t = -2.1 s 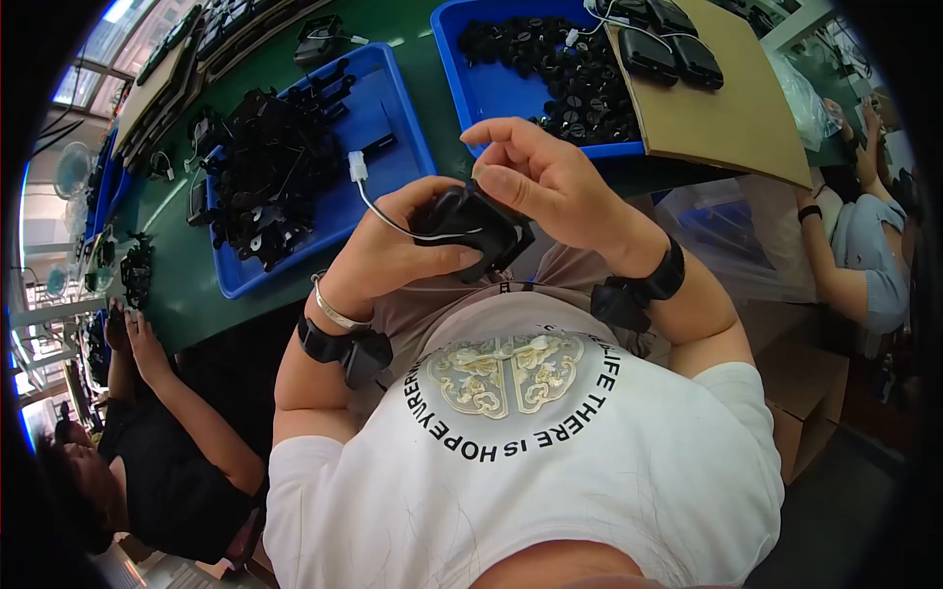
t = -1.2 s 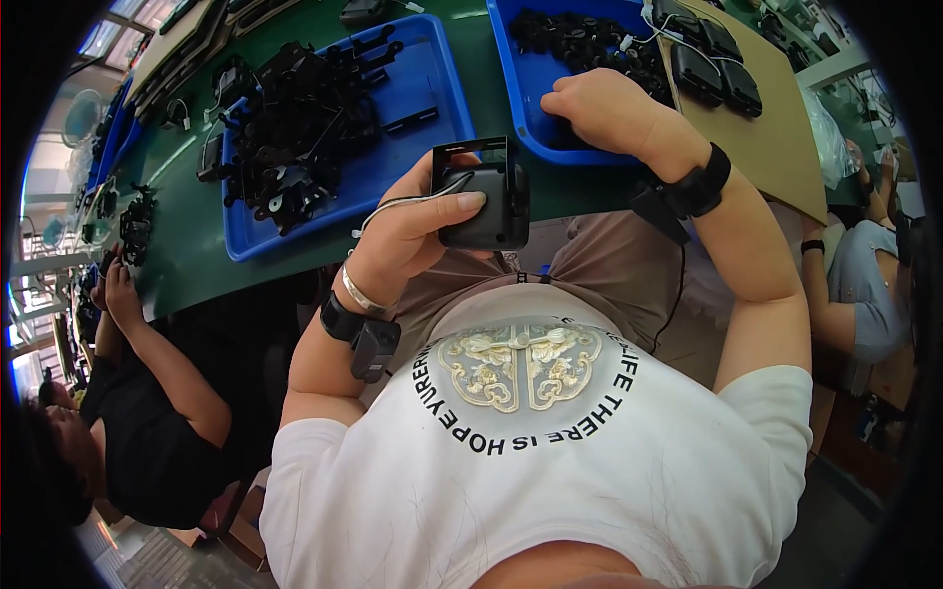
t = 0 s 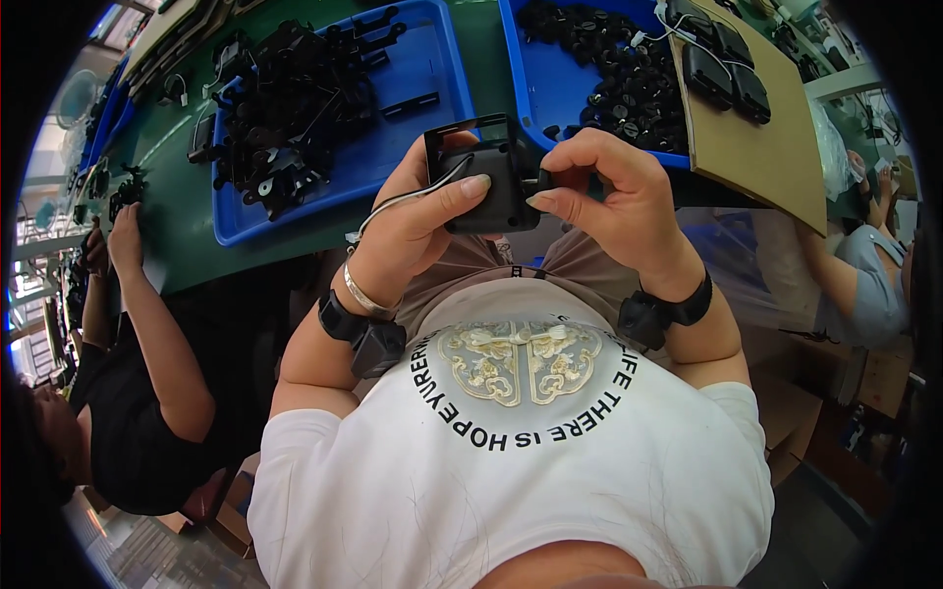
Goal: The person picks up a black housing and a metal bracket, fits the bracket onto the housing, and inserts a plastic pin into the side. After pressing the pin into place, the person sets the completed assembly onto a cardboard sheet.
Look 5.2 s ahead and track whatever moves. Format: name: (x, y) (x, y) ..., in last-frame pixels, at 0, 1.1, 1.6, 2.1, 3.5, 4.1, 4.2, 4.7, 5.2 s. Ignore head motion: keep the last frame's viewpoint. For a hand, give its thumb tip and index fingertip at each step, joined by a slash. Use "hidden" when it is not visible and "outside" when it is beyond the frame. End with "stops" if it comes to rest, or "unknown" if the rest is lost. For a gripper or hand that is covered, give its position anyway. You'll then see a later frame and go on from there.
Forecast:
black wired housing with mounted bracket: (485, 184) (480, 164) (482, 157) (488, 160) (503, 177) (494, 176) (477, 161) (498, 177) (497, 176)
black round-headed plastic pin: (542, 181) (543, 162) (542, 162) (546, 159) hidden hidden hidden hidden hidden
left hand: (477, 175)/(476, 137) (492, 172)/(453, 114) (497, 171)/(455, 112) (504, 171)/(464, 114) (518, 194)/(478, 129) (507, 195)/(464, 131) (501, 186)/(458, 123) (509, 199)/(475, 133) (512, 201)/(477, 135)
right hand: (538, 208)/(551, 171) (567, 176)/(550, 156) (539, 175)/(546, 172) (548, 161)/(550, 155) (563, 123)/(537, 120) (552, 155)/(521, 129) (549, 161)/(516, 131) (554, 153)/(524, 136) (555, 150)/(527, 142)

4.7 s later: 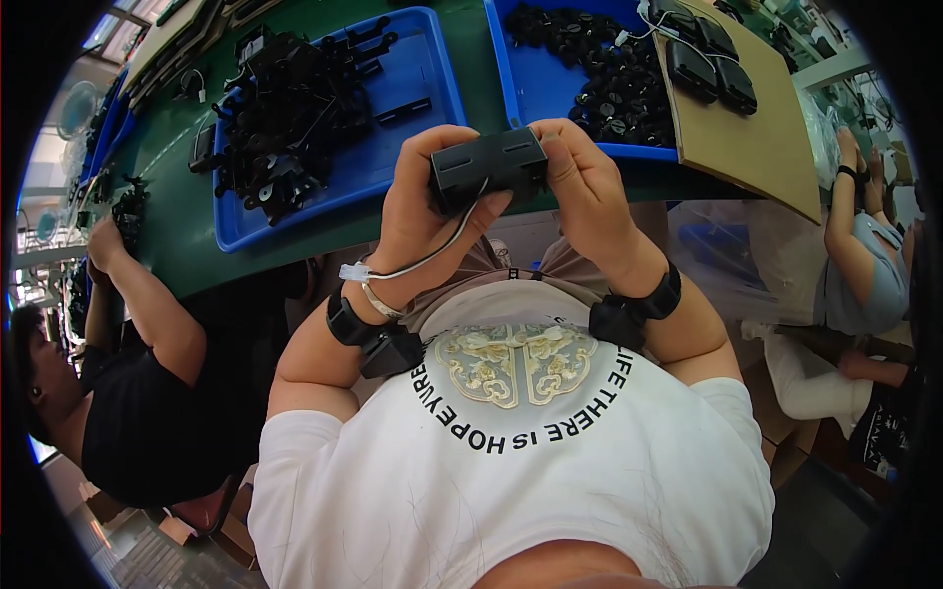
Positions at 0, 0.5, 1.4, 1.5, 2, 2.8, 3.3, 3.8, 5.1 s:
black wired housing with mounted bracket: (488, 174) (487, 172) (467, 133) (477, 135) (469, 135) (462, 136) (465, 135) (499, 174) (515, 145)
left hand: (499, 194)/(464, 131) (502, 196)/(466, 133) (489, 157)/(464, 112) (488, 156)/(460, 110) (476, 155)/(447, 111) (473, 154)/(445, 109) (477, 152)/(447, 107) (503, 188)/(487, 125) (449, 122)/(500, 123)
right hand: (541, 148)/(512, 135) (542, 144)/(515, 139) (508, 208)/(506, 133) (538, 161)/(543, 92) (504, 189)/(501, 104) (540, 171)/(520, 90) (531, 192)/(502, 113) (547, 163)/(522, 117) (567, 155)/(561, 99)

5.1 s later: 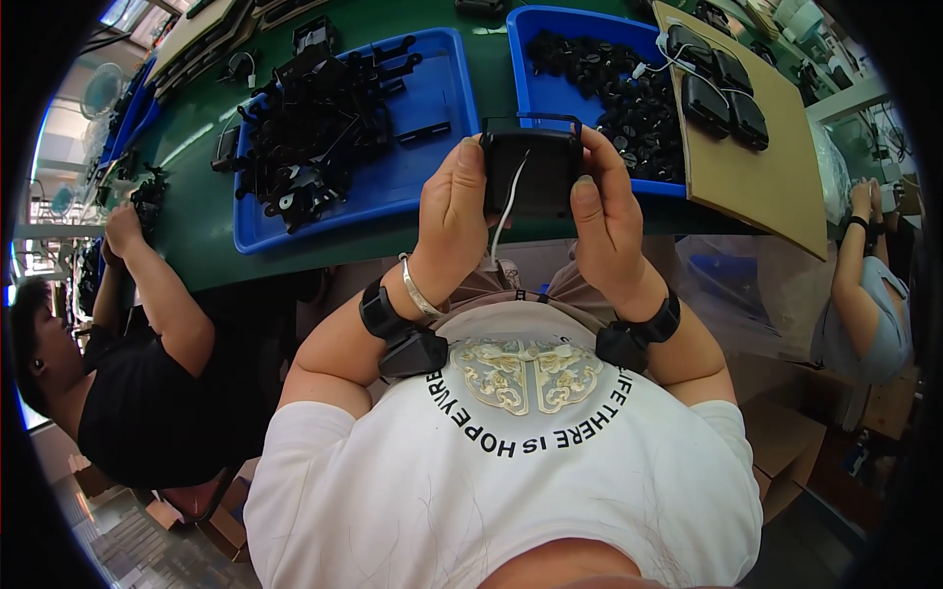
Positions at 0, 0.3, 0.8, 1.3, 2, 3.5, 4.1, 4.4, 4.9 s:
black wired housing with mounted bracket: (529, 171) (533, 174) (545, 156) (527, 82) (619, 14) outside stops
black housing with white cable: (704, 106) (704, 106) (704, 106) (704, 106) hidden (732, 113) (587, 62) (484, 49) (471, 88)
left hand: (468, 143)/(516, 147) (471, 140)/(517, 151) (479, 107)/(525, 128) (464, 36)/(507, 57) (530, 75)/(532, 55) (591, 138)/(586, 108) (547, 55)/(584, 63) (498, 50)/(542, 51) (560, 198)/(614, 124)
right hand: (578, 183)/(576, 128) (596, 177)/(578, 129) (600, 166)/(597, 114) (589, 56)/(562, 40) outside/(622, 9) (720, 144)/(738, 101) (609, 123)/(592, 30) (537, 37)/outside (417, 71)/(413, 51)

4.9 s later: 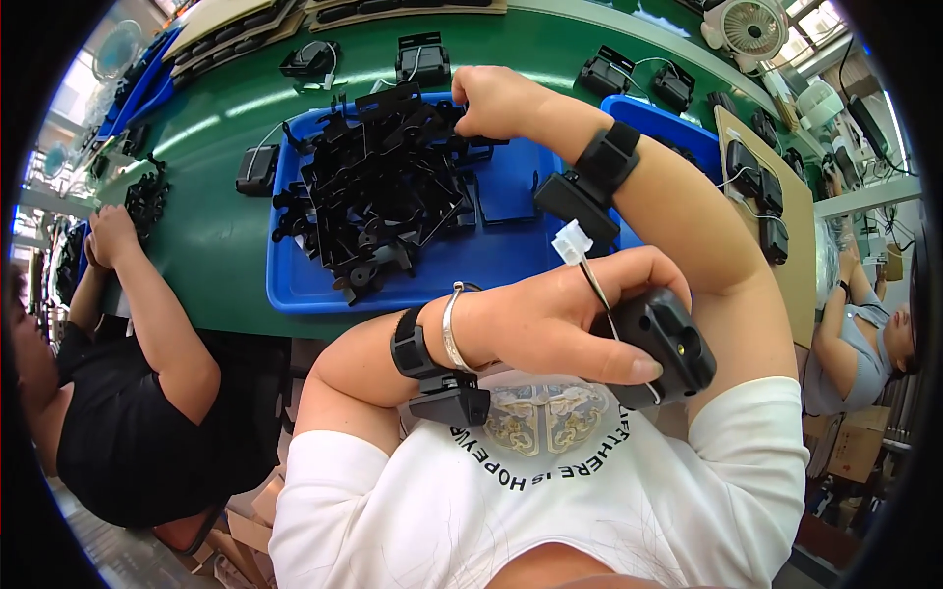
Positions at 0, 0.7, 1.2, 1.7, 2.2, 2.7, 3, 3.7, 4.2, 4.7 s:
black housing with white cable: (659, 348) (651, 325) (605, 196) (605, 255) (594, 278) (579, 282) (574, 276) (564, 254) (559, 276) (554, 282)
black U-shaped metal bracket: (471, 141) (485, 74) (670, 181) (639, 269) (671, 300) (626, 302) (614, 295) (536, 289) (540, 318) (540, 326)
black round-headed plastic pin: hidden hidden hidden hidden hidden hidden hidden hidden (625, 204) (650, 218)
left hand: (650, 380)/(685, 303) (656, 349)/(683, 289) (552, 171)/(620, 133) (544, 199)/(613, 197) (582, 249)/(593, 227) (580, 266)/(579, 242) (574, 252)/(571, 230) (535, 233)/(515, 195) (546, 267)/(535, 227) (546, 276)/(538, 237)
right hand: (463, 120)/(462, 94) (501, 93)/(495, 79) (700, 206)/(705, 189) (652, 285)/(648, 235) (683, 301)/(671, 247) (636, 305)/(625, 255) (628, 293)/(618, 248) (576, 282)/(586, 245) (628, 206)/(627, 195) (653, 212)/(656, 214)

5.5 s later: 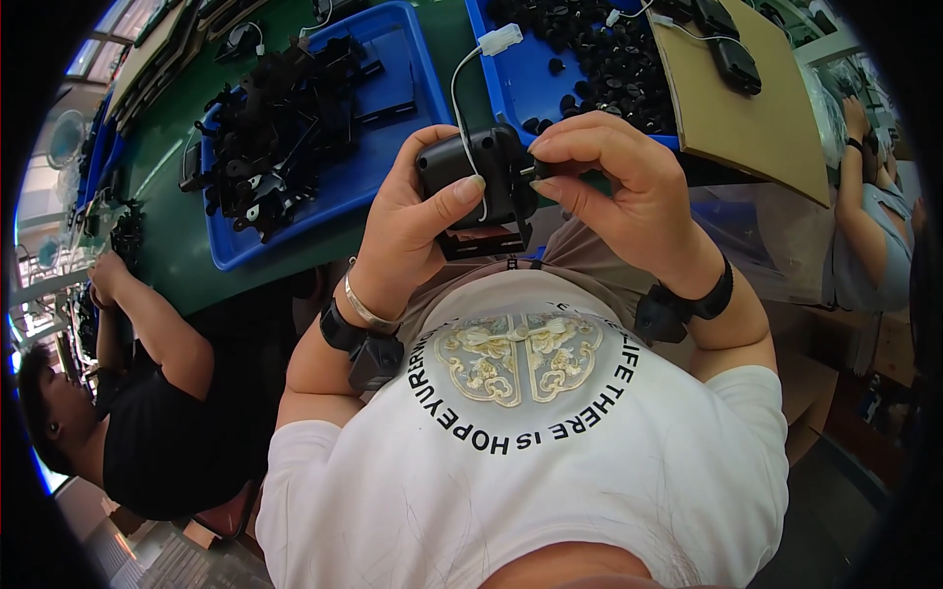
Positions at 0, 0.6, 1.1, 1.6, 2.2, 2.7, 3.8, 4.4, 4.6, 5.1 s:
black round-headed plastic pin: (539, 169) (535, 175) (543, 174) (527, 163) (534, 170) (533, 168) hidden (520, 163) stops
left hand: (476, 178)/(468, 133) (490, 186)/(469, 137) (502, 190)/(461, 131) (486, 173)/(456, 127) (486, 178)/(461, 131) (488, 174)/(472, 135) (511, 195)/(487, 142) (468, 162)/(463, 136) (475, 165)/(460, 132) (470, 172)/(445, 134)
right hand: (551, 184)/(543, 155) (540, 187)/(540, 160) (538, 163)/(537, 176) (543, 165)/(534, 153) (536, 174)/(534, 150) (537, 174)/(537, 159) (513, 149)/(520, 138) (534, 163)/(529, 142) (525, 168)/(531, 160) (511, 163)/(520, 145)

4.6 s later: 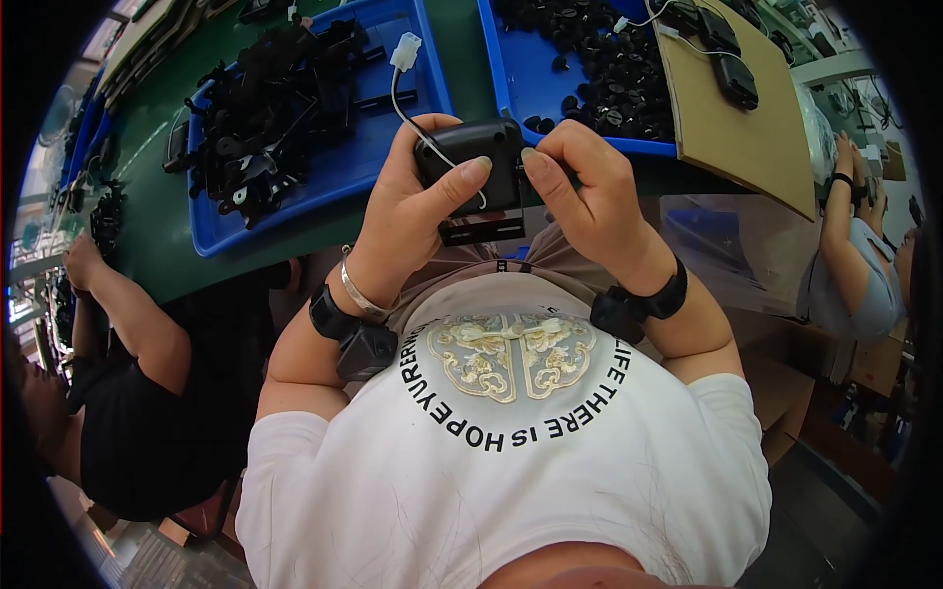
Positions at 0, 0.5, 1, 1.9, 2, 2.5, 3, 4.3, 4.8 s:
black housing with white cable: (470, 168) (467, 167) (472, 171) (440, 139) (425, 134) (425, 125) (416, 123) (412, 118) (409, 117)
black U-shaped metal bracket: (482, 231) (481, 229) (486, 233) (480, 180) (470, 179) (472, 166) (467, 162) stops
black round-headed plastic pin: (528, 165) (522, 162) (510, 145) (487, 112) (472, 106) (471, 102) (463, 98) (462, 93) (458, 89)
left hand: (479, 161)/(463, 127) (473, 167)/(448, 128) (477, 172)/(452, 130) (444, 147)/(411, 106) (432, 143)/(401, 103) (429, 143)/(400, 106) (414, 135)/(381, 101) (420, 132)/(385, 97) (416, 125)/(381, 90)
right hand: (527, 167)/(533, 160) (516, 161)/(524, 144) (519, 151)/(536, 162) (551, 195)/(530, 96) (544, 213)/(499, 122) (541, 171)/(516, 84) (526, 189)/(488, 100) (490, 155)/(478, 82) (482, 191)/(468, 99)

